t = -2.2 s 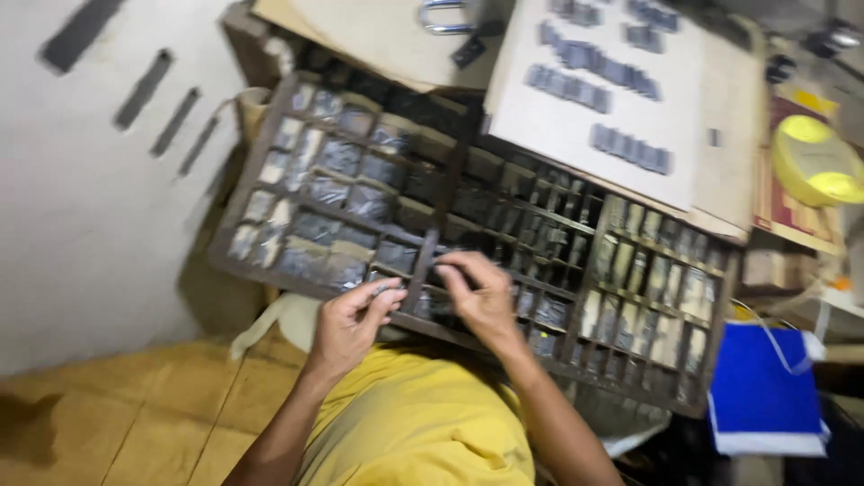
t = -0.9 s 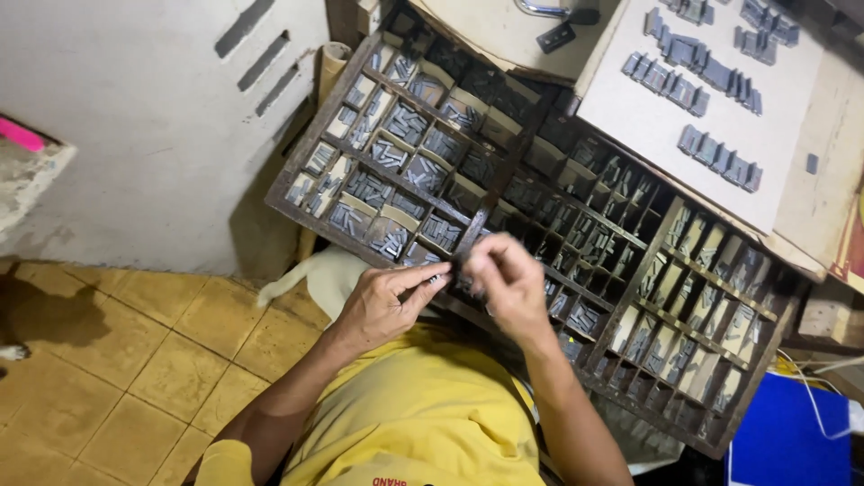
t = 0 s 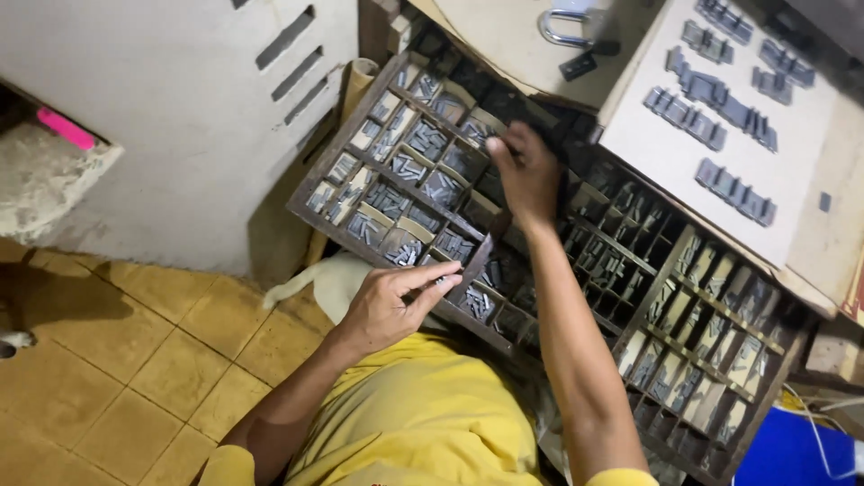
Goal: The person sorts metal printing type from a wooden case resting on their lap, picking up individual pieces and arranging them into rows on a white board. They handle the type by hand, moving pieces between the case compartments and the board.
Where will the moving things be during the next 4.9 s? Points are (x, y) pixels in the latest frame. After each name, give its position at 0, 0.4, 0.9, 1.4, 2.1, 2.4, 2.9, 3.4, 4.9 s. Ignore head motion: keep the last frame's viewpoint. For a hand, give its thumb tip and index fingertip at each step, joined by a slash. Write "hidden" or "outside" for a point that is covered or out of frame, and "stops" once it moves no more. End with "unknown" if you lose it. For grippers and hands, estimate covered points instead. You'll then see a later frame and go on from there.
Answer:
left hand: (448, 285)/(462, 264) (445, 288)/(454, 270) (449, 289)/(460, 271) (442, 288)/(457, 275) (476, 284)/(490, 260) (436, 249)/(448, 227) (435, 239)/(445, 223) (424, 215)/(432, 204) (427, 272)/(412, 275)
right hand: (490, 142)/(509, 126) (447, 289)/(445, 271) (446, 288)/(445, 278) (452, 285)/(450, 280) (618, 299)/(618, 293) (621, 298)/(621, 293) (571, 275)/(570, 271) (432, 73)/(429, 76) (389, 213)/(388, 204)

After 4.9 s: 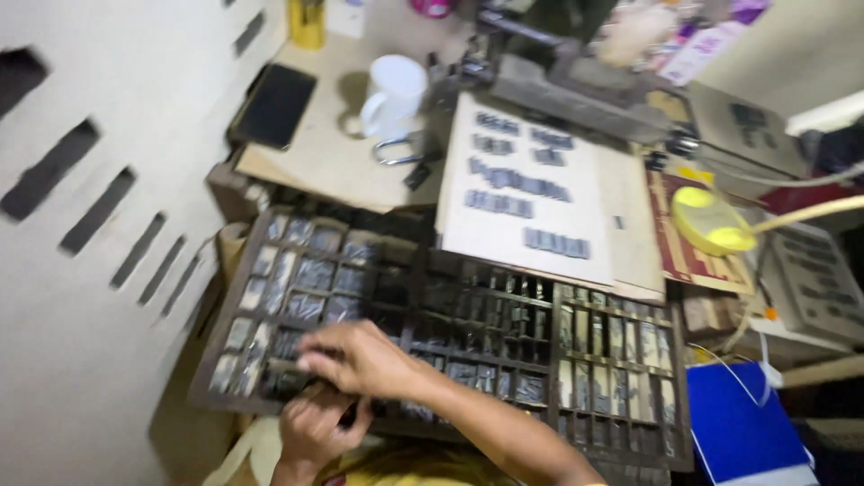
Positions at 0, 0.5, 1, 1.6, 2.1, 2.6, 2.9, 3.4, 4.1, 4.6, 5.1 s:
white board with rows of type: (524, 186) (524, 186) (534, 184) (528, 205) stops
worn beige backing board: (632, 219) (632, 219) (641, 225) (655, 234) (686, 228) stops
short row of metal type: (556, 243) (556, 243) (556, 243) (556, 243) (556, 243) (560, 267) (553, 265) (565, 268) (557, 266) (543, 264) hidden
left hand: (363, 395)/(350, 405) (371, 344)/(370, 331) (443, 218)/(455, 217) (436, 255)/(448, 233) (544, 311)/(517, 260) (539, 308)/(523, 258) (534, 286)/(528, 246) (536, 266)/(534, 255) (466, 215)/(466, 193) (452, 249)/(454, 228) (601, 228)/(608, 238)
right hand: (302, 364)/(299, 353) (696, 283)/(699, 276) (663, 264)/(657, 244) (660, 288)/(659, 263) (595, 293)/(604, 265) (599, 291)/(600, 265) (587, 285)/(585, 249) (649, 247)/(637, 225) (644, 239)/(626, 221) (556, 273)/(540, 254) (631, 235)/(622, 217)

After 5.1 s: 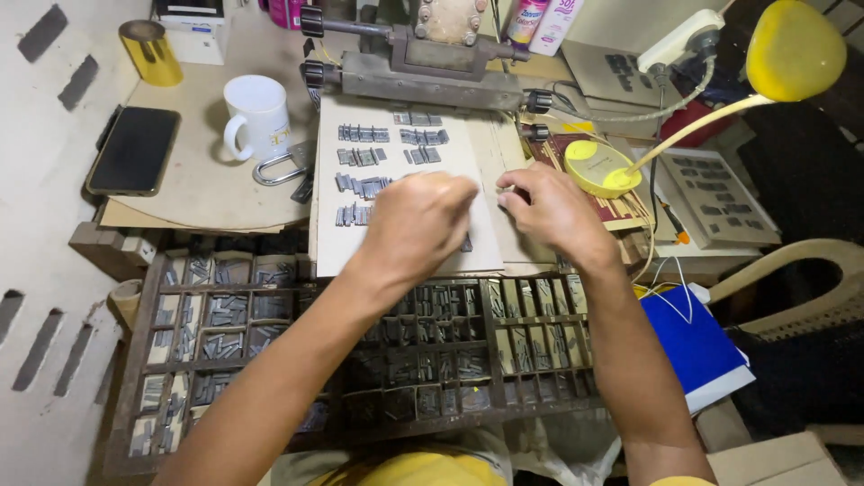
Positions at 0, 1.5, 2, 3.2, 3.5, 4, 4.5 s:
dark wooden type case: (378, 351) (378, 351) (378, 351) (378, 351) (378, 337) stops
left hand: (461, 196)/(474, 204) (394, 257)/(407, 247) (387, 261)/(403, 250) (113, 467)/(48, 484) (156, 431)/(162, 424) (155, 438)/(166, 419) (139, 433)/(143, 410)
right hand: (504, 196)/(495, 182) (456, 256)/(446, 234) (463, 256)/(454, 237) (523, 365)/(516, 354) (526, 446)/(516, 440) (546, 411)/(552, 427) (559, 405)/(546, 421)

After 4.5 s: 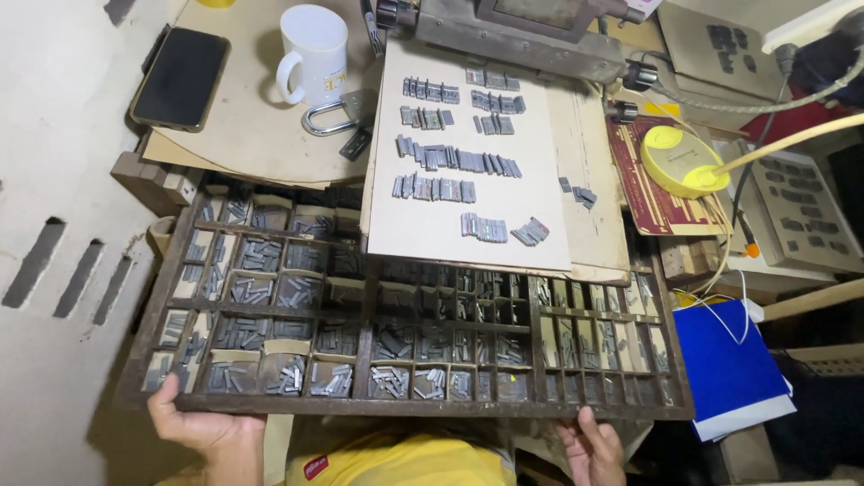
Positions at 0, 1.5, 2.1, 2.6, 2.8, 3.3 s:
black book with gold lettering: hidden hidden (660, 434) outside outside outside
left hand: (168, 379)/(173, 354) (355, 257)/(346, 256) (451, 370)/(460, 355) (308, 257)/(306, 265) (274, 249)/(279, 245) (278, 218)/(285, 204)
right hand: (584, 407)/(567, 420) (448, 250)/(446, 252) outside outside outside (535, 313)/(527, 320)

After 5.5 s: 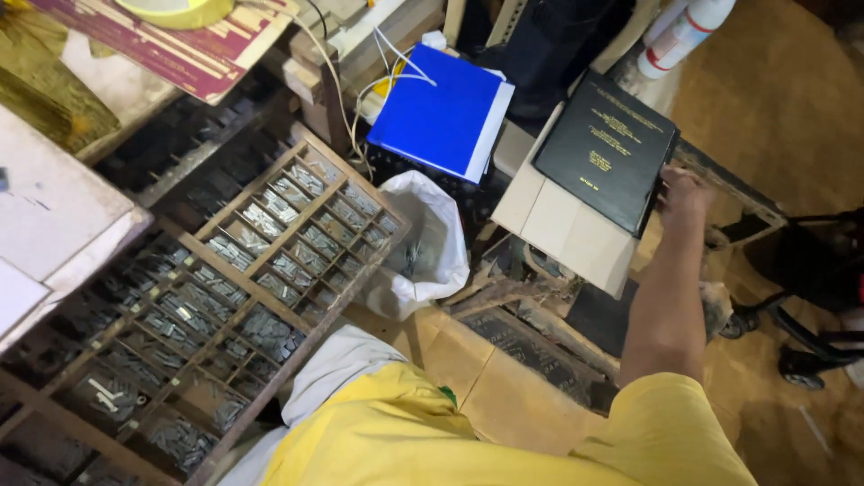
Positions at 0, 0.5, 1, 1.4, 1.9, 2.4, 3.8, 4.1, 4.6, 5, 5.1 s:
brown wooden type case: (169, 337) (169, 337) (154, 387) (163, 398) (73, 460) outside stops
black book with gold lettering: (607, 151) (627, 140) (509, 94) (444, 111) stops
right hand: (661, 172)/(677, 175) (684, 138)/(699, 139) (561, 61)/(553, 48) (481, 26)/(495, 32) outside outside outside outside outside outside outside

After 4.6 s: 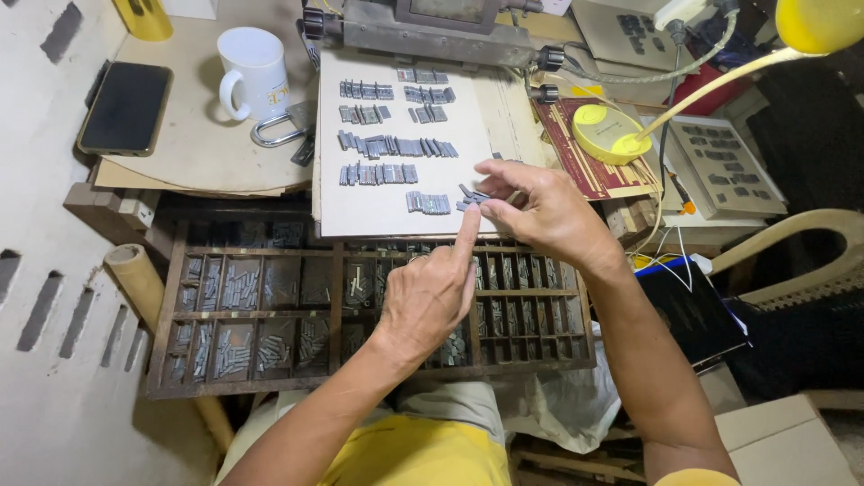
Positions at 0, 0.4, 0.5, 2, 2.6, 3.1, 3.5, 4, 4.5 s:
small cluster of metal type: (474, 197) (476, 201) (477, 200) (442, 326) (428, 353) (424, 312) (402, 329) (429, 374) (432, 376)
left hand: (470, 259)/(473, 204) (469, 261)/(467, 204) (471, 263)/(467, 204) (431, 338)/(440, 317) (425, 357)/(432, 359) (421, 318)/(425, 323) (399, 334)/(406, 324) (424, 375)/(434, 358) (426, 375)/(439, 358)
right hand: (489, 205)/(473, 166) (488, 207)/(465, 159) (487, 208)/(464, 159) (439, 331)/(440, 314) (435, 356)/(422, 352) (430, 310)/(427, 303) (456, 313)/(450, 310) (444, 354)/(443, 351) (444, 354)/(443, 354)

